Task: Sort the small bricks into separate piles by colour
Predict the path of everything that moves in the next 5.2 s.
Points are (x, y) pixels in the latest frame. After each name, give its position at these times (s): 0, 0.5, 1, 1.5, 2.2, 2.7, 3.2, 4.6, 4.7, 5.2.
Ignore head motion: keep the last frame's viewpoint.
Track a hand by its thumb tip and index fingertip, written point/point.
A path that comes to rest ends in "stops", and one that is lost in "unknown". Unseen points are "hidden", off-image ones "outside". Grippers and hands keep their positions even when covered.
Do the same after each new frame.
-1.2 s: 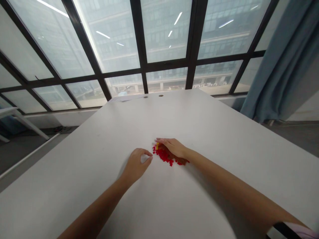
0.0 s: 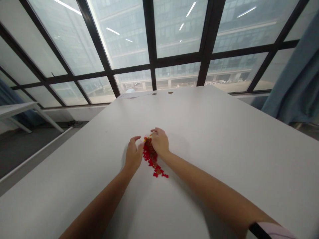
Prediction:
pile of small red, brown and yellow bricks: (151, 154) (151, 154) (150, 153) (149, 154) (148, 152) (148, 149) (148, 147) (148, 153) stops
left hand: (141, 143)/(141, 138) (142, 146)/(142, 136) (137, 143)/(140, 140) (136, 143)/(139, 141) (131, 140)/(135, 139) (129, 139)/(132, 138) stops
right hand: (155, 131)/(151, 131) (145, 139)/(145, 134) (155, 134)/(148, 132) (162, 181)/(171, 175) (153, 164)/(150, 167) (155, 168)/(144, 171) (156, 167)/(143, 162) (165, 146)/(155, 143) (164, 146)/(154, 143) (147, 140)/(145, 136)

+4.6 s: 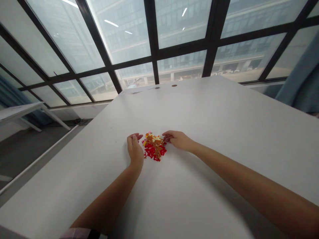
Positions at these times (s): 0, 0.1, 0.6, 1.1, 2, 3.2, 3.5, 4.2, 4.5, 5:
left hand: (133, 134)/(138, 135) (133, 135)/(138, 135) (133, 134)/(138, 135) (135, 135)/(139, 135) (141, 135)/(144, 134) (148, 136)/(150, 134) (150, 137)/(152, 135) (150, 138)/(150, 132) (161, 160)/(154, 135) (189, 160)/(190, 146)
right hand: (171, 140)/(161, 137) (170, 140)/(159, 137) (153, 134)/(150, 130) (169, 128)/(164, 122) (145, 140)/(144, 134) (153, 140)/(153, 136) (171, 137)/(164, 135) (159, 128)/(159, 126) (184, 128)/(182, 125) (212, 141)/(200, 138)

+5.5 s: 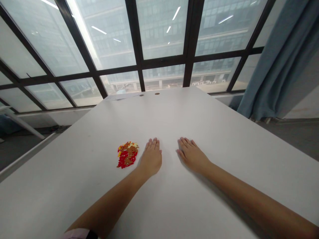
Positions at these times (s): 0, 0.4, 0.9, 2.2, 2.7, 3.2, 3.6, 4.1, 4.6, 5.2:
pile of small red, brown and yellow bricks: (128, 155) (128, 155) (128, 155) (130, 153) (147, 151) (171, 154) (162, 156) (164, 157) (169, 159) (167, 160)
left hand: (159, 150)/(159, 141) (159, 150)/(158, 140) (162, 151)/(158, 140) (134, 166)/(127, 140) (151, 161)/(151, 142) (172, 166)/(174, 150) (155, 143)/(160, 143) (157, 171)/(150, 148) (156, 156)/(153, 143) (153, 151)/(159, 145)
right hand: (178, 150)/(178, 141) (179, 149)/(178, 141) (176, 151)/(178, 140) (185, 139)/(178, 141) (185, 139)/(180, 143) (185, 138)/(179, 142) (170, 147)/(164, 146) (157, 142)/(152, 141) (174, 142)/(167, 145) (170, 149)/(163, 149)

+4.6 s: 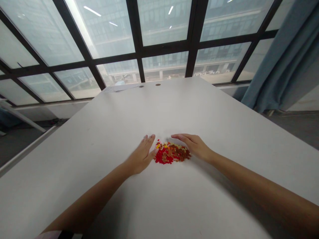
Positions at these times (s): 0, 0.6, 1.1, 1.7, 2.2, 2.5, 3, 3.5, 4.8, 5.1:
small brown brick: hidden hidden hidden hidden hidden hidden hidden hidden (158, 144) (151, 137)
left hand: (158, 150)/(154, 136) (154, 145)/(161, 138) (161, 159)/(161, 143) (156, 144)/(158, 143) (149, 139)/(153, 138) (150, 141)/(155, 140) (156, 148)/(156, 146) (156, 148)/(155, 148) (157, 147)/(156, 146) (150, 138)/(150, 138)
right hand: (177, 135)/(169, 138) (173, 142)/(165, 143) (171, 148)/(165, 143) (175, 135)/(170, 137) (175, 140)/(168, 140) stops

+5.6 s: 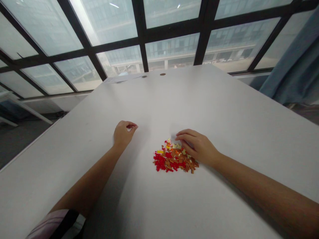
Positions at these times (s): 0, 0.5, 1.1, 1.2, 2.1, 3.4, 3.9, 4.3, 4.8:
small brown brick: hidden hidden hidden (162, 147) (135, 126) stops
left hand: (136, 126)/(135, 127) (134, 125)/(136, 124) (160, 146)/(164, 145) (160, 146)/(163, 147) (134, 126)/(134, 127) (161, 144)/(162, 144) (162, 150)/(165, 149) (161, 151)/(165, 150) (164, 152)/(164, 151)

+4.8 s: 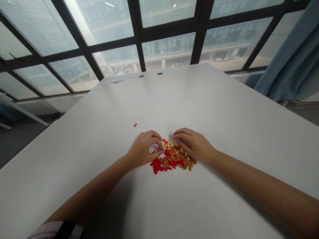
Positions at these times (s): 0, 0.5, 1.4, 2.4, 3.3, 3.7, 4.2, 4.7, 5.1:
small brown brick: (163, 150) (131, 126) (134, 129) stops
small brown brick: hidden hidden (178, 153) (170, 154) (132, 130) (129, 128) (132, 130) stops
small brown brick: hidden hidden hidden hidden hidden hidden (178, 155) (172, 151) (171, 152)
left hand: (162, 151)/(162, 150) (129, 126)/(130, 126) (133, 129)/(132, 130) (167, 153)/(166, 153) (133, 129)/(131, 129) (129, 129)/(127, 129) (131, 127)/(129, 128) (169, 151)/(170, 149) (171, 153)/(170, 152)
right hand: (179, 140)/(172, 141) (179, 140)/(172, 141) (179, 150)/(178, 150) (175, 152)/(172, 153) (183, 155)/(179, 157) (186, 162)/(183, 164) (183, 155)/(180, 156) (177, 153)/(176, 155) (176, 153)/(173, 155)

